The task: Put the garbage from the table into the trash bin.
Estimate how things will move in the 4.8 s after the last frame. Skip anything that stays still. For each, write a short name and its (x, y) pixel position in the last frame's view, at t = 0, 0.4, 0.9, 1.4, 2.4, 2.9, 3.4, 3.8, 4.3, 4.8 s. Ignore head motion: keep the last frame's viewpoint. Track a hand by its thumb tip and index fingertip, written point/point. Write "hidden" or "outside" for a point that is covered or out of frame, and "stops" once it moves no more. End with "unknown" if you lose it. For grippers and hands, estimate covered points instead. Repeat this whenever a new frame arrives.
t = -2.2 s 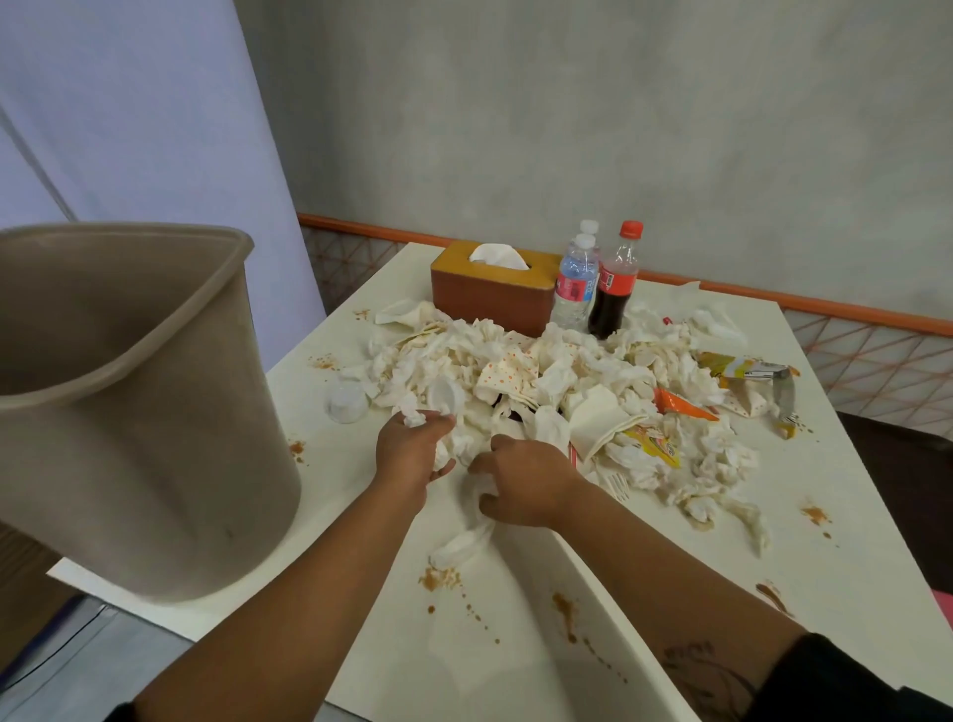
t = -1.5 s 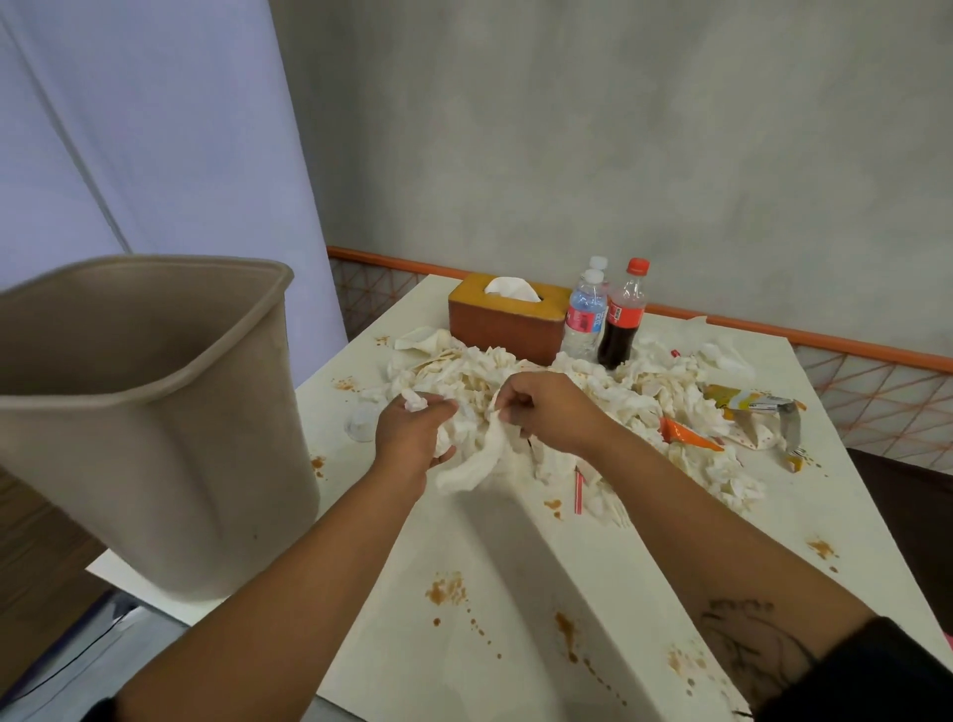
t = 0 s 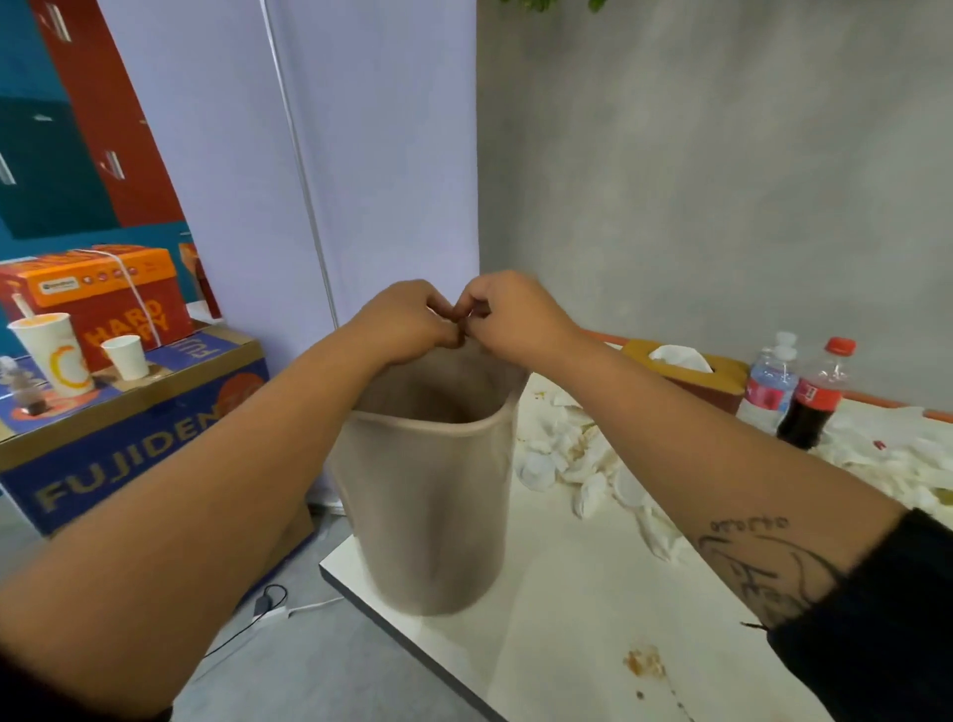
stained tissue wad: outside outside outside outside (912, 579) (863, 547) (866, 577) (871, 586) (845, 592) (850, 589)
left hand: (463, 337)/(465, 322) (699, 297)/(698, 276) (925, 503)/(913, 487) (927, 597)/(916, 581) (892, 510)/(915, 533) (830, 519)/(839, 533) (842, 535)/(881, 554) (860, 552)/(876, 560) (842, 562)/(851, 566) (849, 561)/(859, 568)
right hand: (470, 316)/(452, 316) (699, 307)/(685, 306) outside/(929, 482) outside (905, 577)/(884, 559) (874, 543)/(878, 528) (868, 567)/(846, 552) outside/(946, 546) outside outside

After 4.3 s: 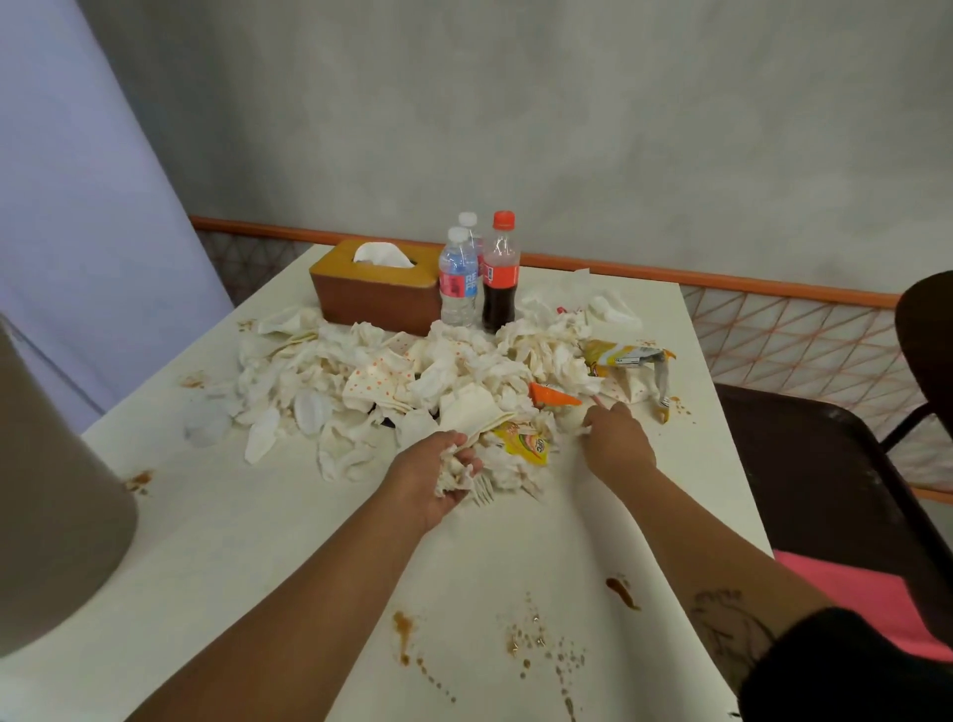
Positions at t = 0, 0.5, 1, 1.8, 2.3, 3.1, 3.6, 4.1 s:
stained tissue wad: (453, 470) (451, 469) (406, 492) (353, 466) (342, 450) outside outside hidden
flattened white paper cup: (469, 409) (469, 409) (469, 415) (469, 423) (475, 384) outside outside hidden
left hand: (467, 440)/(468, 443) (468, 437)/(472, 443) (421, 400)/(457, 418) (384, 430)/(392, 433) (374, 406)/(378, 412) outside outside outside
right hand: (591, 433)/(590, 422) (567, 398)/(570, 408) (423, 392)/(435, 413) (505, 415)/(478, 409) (510, 373)/(490, 358) (72, 182)/(31, 162) outside outside

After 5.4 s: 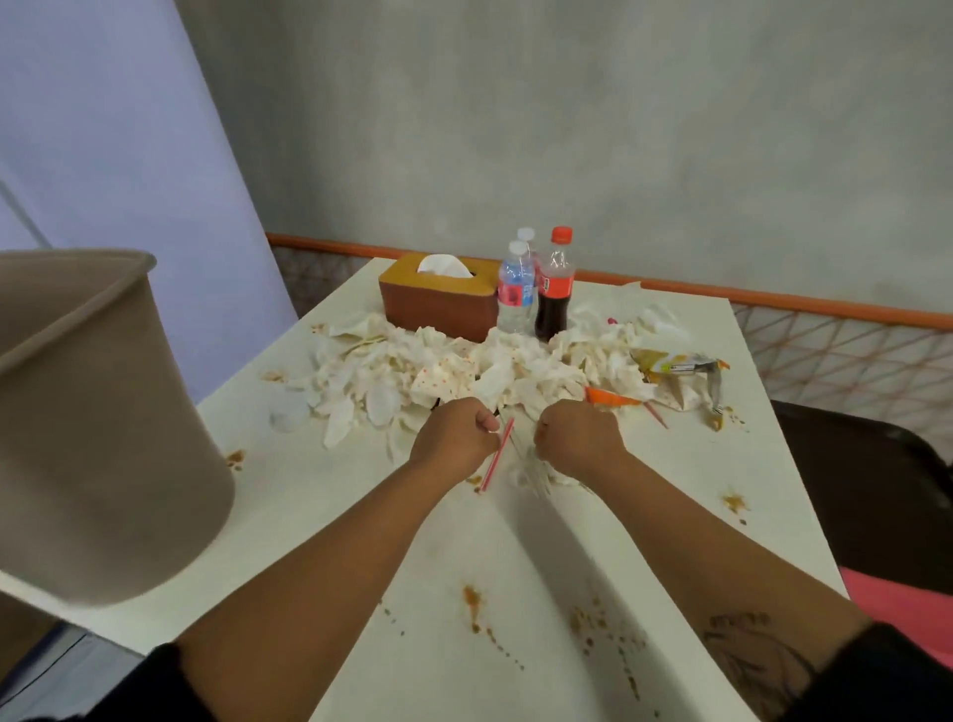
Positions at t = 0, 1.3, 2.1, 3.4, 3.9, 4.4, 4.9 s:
white plastic fork: (536, 473) hidden (443, 435) (491, 451) (510, 462) (494, 478) (522, 491)
red striped straw: (497, 454) (497, 454) (502, 457) (501, 416) (517, 439) (500, 453) (510, 445)
yellow wrapper: (560, 440) (560, 440) (560, 440) hidden (575, 439) (553, 421) hidden
crumpled white napkin: (567, 470) (567, 470) (567, 470) (567, 470) (567, 470) (551, 445) (600, 402)
left hand: (497, 435)/(496, 428) (509, 392)/(518, 418) (444, 399)/(450, 405) (486, 404)/(501, 414) (520, 424)/(524, 425) (505, 434)/(506, 437) (511, 432)/(524, 421)
right hand: (550, 437)/(544, 439) (544, 401)/(534, 392) (508, 434)/(523, 429) (501, 413)/(513, 421) (561, 428)/(573, 409) (581, 442)/(566, 427) (611, 381)/(604, 373)

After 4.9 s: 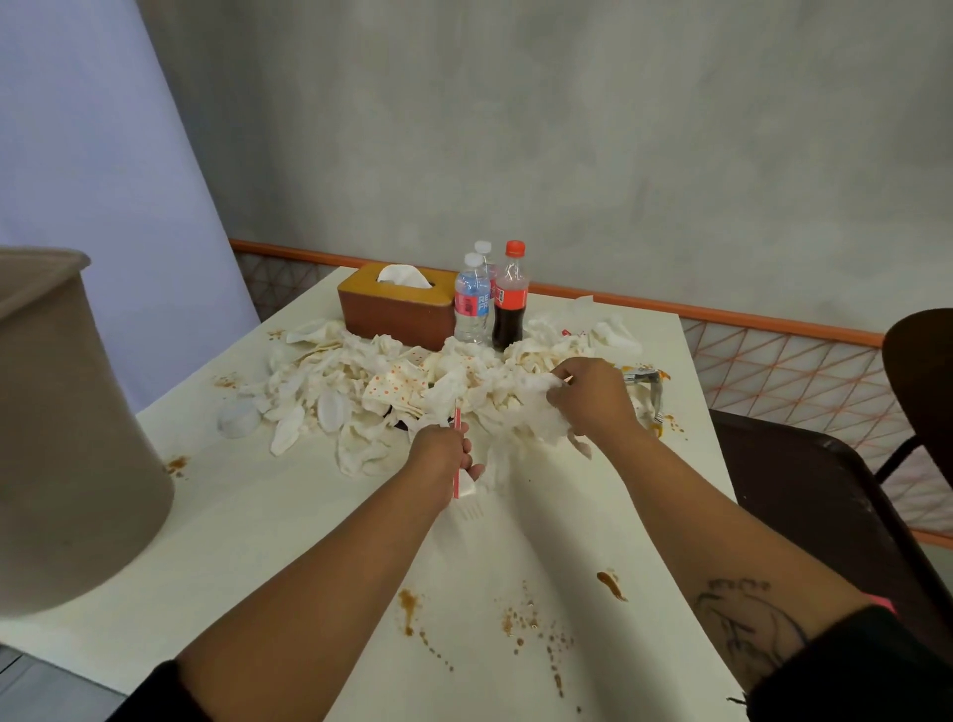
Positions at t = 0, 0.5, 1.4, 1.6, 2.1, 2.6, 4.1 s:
white plastic fork: (468, 496) (498, 486) outside outside hidden hidden hidden
red striped straw: (456, 451) (486, 472) outside outside hidden hidden hidden
crumpled white napkin: (545, 409) (514, 415) outside outside hidden hidden hidden
left hand: (456, 438)/(471, 427) (512, 371)/(521, 404) outside outside outside outside (288, 392)/(294, 388)
right hand: (552, 388)/(546, 380) (514, 405)/(510, 402) outside outside outside (12, 175)/(56, 190) (329, 389)/(341, 387)

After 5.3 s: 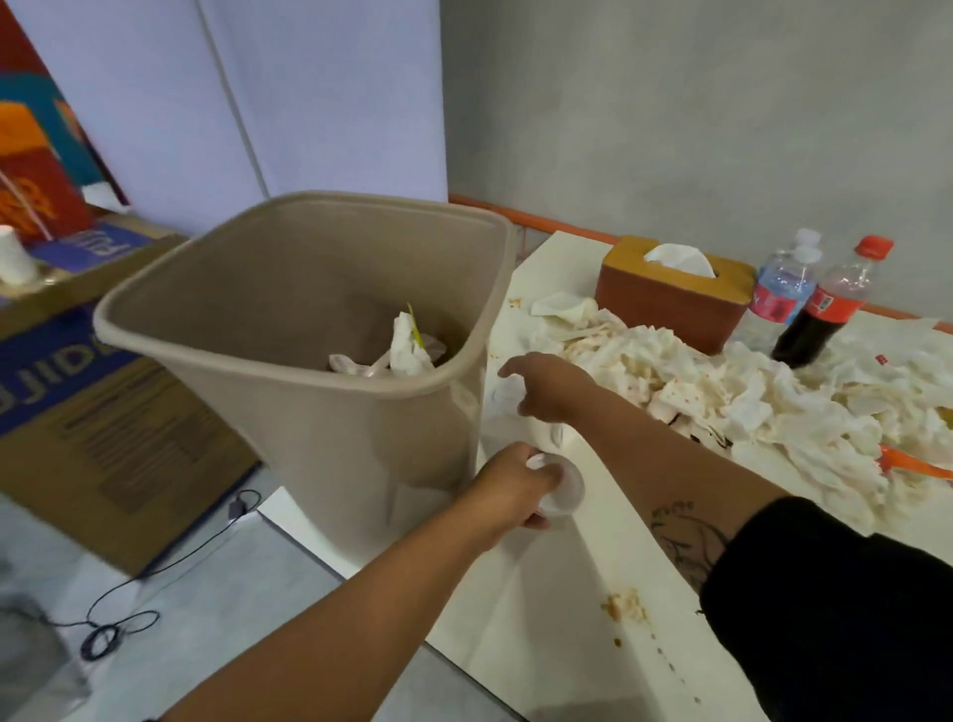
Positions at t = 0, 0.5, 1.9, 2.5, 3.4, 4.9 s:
small plastic lid: (555, 484) (555, 462) (466, 100) hidden hidden hidden
small translucent plastic cup: (509, 395) (509, 384) (492, 101) hidden hidden hidden
white tissue wad: (643, 454) (643, 454) (643, 454) (643, 454) (643, 454) (659, 372)
left hand: (554, 457)/(557, 456) (550, 436)/(550, 429) (513, 100)/(474, 96) (389, 185)/(371, 174) (676, 363)/(651, 339) (665, 330)/(692, 348)
right hand: (523, 401)/(501, 369) (509, 389)/(501, 363) (451, 184)/(437, 61) (386, 242)/(366, 188) (663, 407)/(665, 374) (684, 376)/(691, 367)

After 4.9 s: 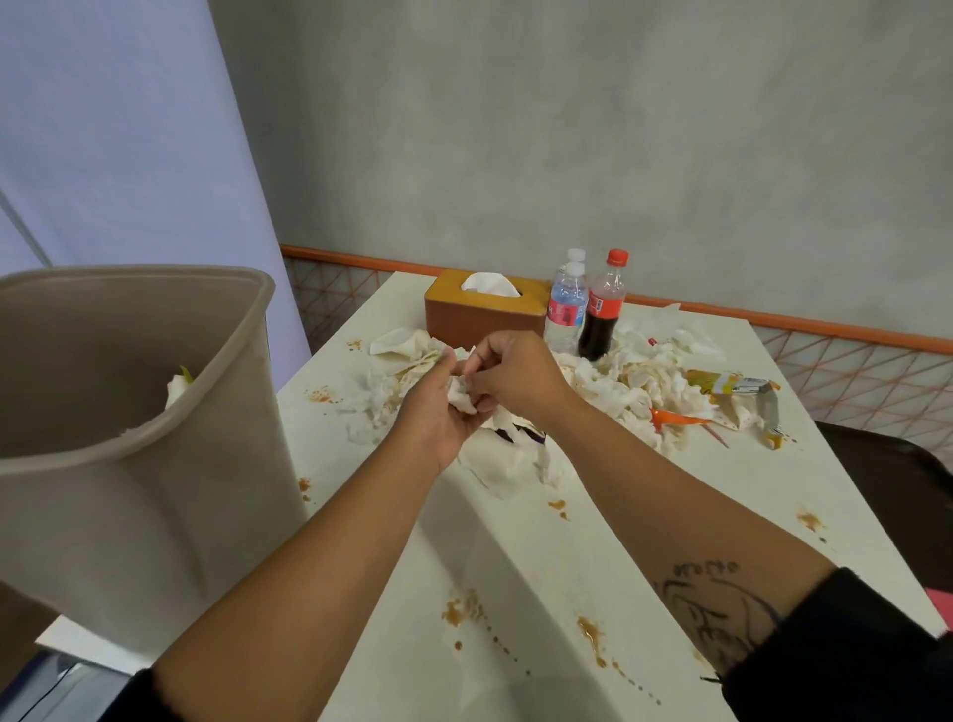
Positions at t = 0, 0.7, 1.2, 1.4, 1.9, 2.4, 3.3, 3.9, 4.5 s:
white tissue wad: (462, 387) (449, 385) (460, 435) (461, 443) (454, 453) (453, 419) (419, 469) (448, 457) (400, 457)
small white tissue: (549, 464) (549, 464) (549, 464) (555, 453) (547, 451) (451, 389) hidden hidden hidden
left hand: (454, 350)/(483, 360) (443, 374)/(455, 367) (473, 407)/(470, 408) (473, 415)/(471, 418) (462, 425)/(463, 426) (441, 379)/(469, 387) (427, 432)/(426, 445) (446, 430)/(456, 426) (388, 441)/(398, 432)
right hand: (473, 386)/(470, 378) (461, 376)/(462, 369) (533, 409)/(523, 398) (541, 455)/(546, 426) (557, 420)/(552, 427) (469, 392)/(460, 390) (546, 451)/(545, 443) (464, 428)/(471, 416) (404, 413)/(400, 419)

